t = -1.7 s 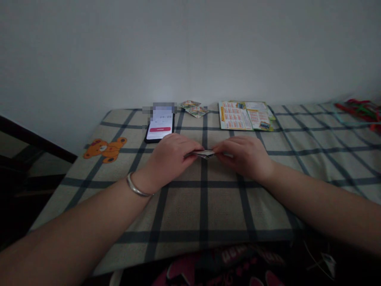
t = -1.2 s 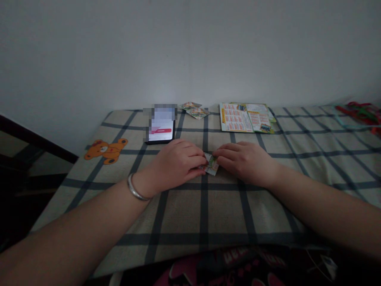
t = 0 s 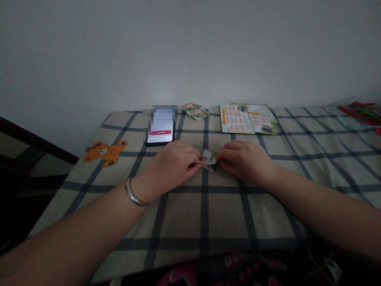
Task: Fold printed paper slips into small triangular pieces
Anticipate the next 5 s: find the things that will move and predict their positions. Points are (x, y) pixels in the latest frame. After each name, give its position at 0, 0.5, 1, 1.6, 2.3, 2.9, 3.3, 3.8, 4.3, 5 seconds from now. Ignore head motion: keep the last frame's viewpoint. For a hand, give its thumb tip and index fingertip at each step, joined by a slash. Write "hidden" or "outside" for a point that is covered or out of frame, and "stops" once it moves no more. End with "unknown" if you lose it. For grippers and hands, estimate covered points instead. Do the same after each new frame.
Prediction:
left hand: (202, 164)/(199, 166) (205, 168)/(204, 167) (204, 172)/(205, 172) (204, 171)/(208, 167) (205, 171)/(209, 168) (204, 167)/(210, 162) (205, 166)/(210, 163) (205, 167)/(211, 162) (201, 171)/(211, 164) (202, 174)/(211, 165)
right hand: (221, 161)/(220, 162) (221, 164)/(220, 162) (221, 162)/(219, 165) (220, 159)/(217, 161) (221, 160)/(216, 158) (218, 158)/(211, 156) (218, 157)/(213, 157) (218, 161)/(214, 159) (217, 161)/(215, 160) (221, 165)/(217, 167)

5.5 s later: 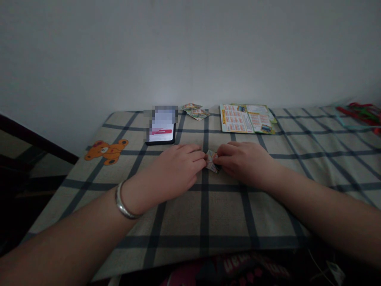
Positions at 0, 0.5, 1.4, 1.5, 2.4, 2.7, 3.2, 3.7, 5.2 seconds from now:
left hand: (197, 172)/(206, 166) (194, 169)/(206, 164) (196, 169)/(204, 164) (196, 169)/(203, 165) (197, 168)/(204, 165) (196, 167)/(205, 165) (196, 166)/(204, 167) (197, 167)/(201, 168) (207, 161)/(209, 152)

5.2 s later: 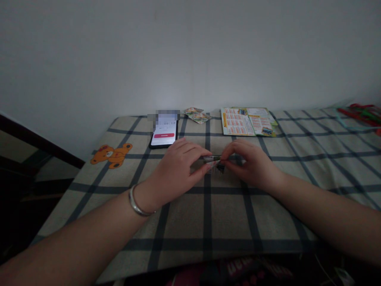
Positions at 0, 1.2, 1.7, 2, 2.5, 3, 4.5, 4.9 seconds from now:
folded printed paper slip: (215, 162) (209, 166) (212, 169) (212, 172) (213, 170) (210, 164) (211, 164) (212, 167)
left hand: (209, 165)/(211, 157) (200, 160)/(201, 161) (207, 173)/(210, 174) (212, 185)/(208, 179) (207, 175)/(206, 177) (202, 170)/(200, 168) (204, 171)/(203, 172) (205, 176)/(203, 176)
right hand: (224, 162)/(225, 163) (224, 171)/(214, 171) (221, 174)/(216, 171) (220, 178)/(217, 176) (221, 178)/(214, 170) (220, 170)/(214, 168) (218, 170)/(219, 173) (219, 170)/(221, 174)

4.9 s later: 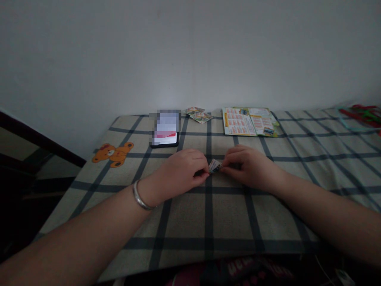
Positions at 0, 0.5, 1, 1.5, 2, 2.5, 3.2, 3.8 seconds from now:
left hand: (207, 175)/(205, 175) (207, 173)/(205, 173) (208, 177)/(212, 173) (212, 177)/(215, 174) (212, 178)/(214, 175) (213, 178)/(215, 175) (211, 179)/(219, 174) (208, 178)/(219, 175)
right hand: (221, 169)/(222, 173) (219, 164)/(222, 168) (223, 165)/(225, 169) (227, 167)/(226, 167) (226, 170)/(224, 171) (226, 168)/(223, 170) (225, 170)/(224, 171) (230, 171)/(225, 173)

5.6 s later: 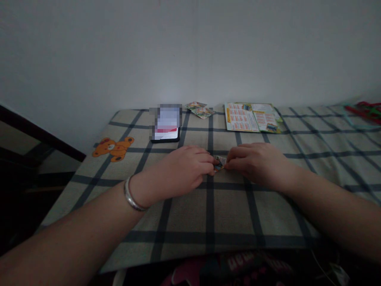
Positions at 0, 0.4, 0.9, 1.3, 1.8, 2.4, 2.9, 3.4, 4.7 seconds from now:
left hand: (203, 174)/(215, 176) (206, 176)/(216, 175) (207, 174)/(215, 176) (206, 174)/(214, 176) (207, 173)/(216, 175) (214, 169)/(219, 164) (214, 166)/(218, 160) (213, 158)/(214, 157) (211, 160)/(219, 153)

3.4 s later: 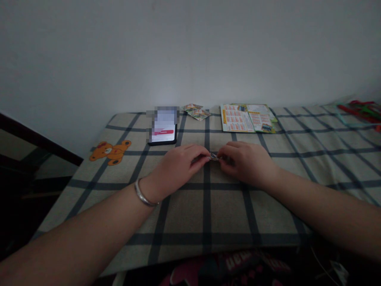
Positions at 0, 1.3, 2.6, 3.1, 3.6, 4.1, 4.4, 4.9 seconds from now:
left hand: (208, 159)/(209, 158) (206, 161)/(213, 154) (210, 163)/(218, 155) (211, 163)/(219, 155) (209, 161)/(215, 151) (213, 160)/(220, 149) (212, 161)/(217, 153) (212, 162)/(219, 153)
right hand: (222, 160)/(220, 158) (215, 165)/(216, 163) (215, 163)/(216, 159) (217, 163)/(216, 159) (217, 161)/(218, 154) (218, 160)/(219, 153) (219, 162)/(219, 155) (221, 159)/(220, 153)

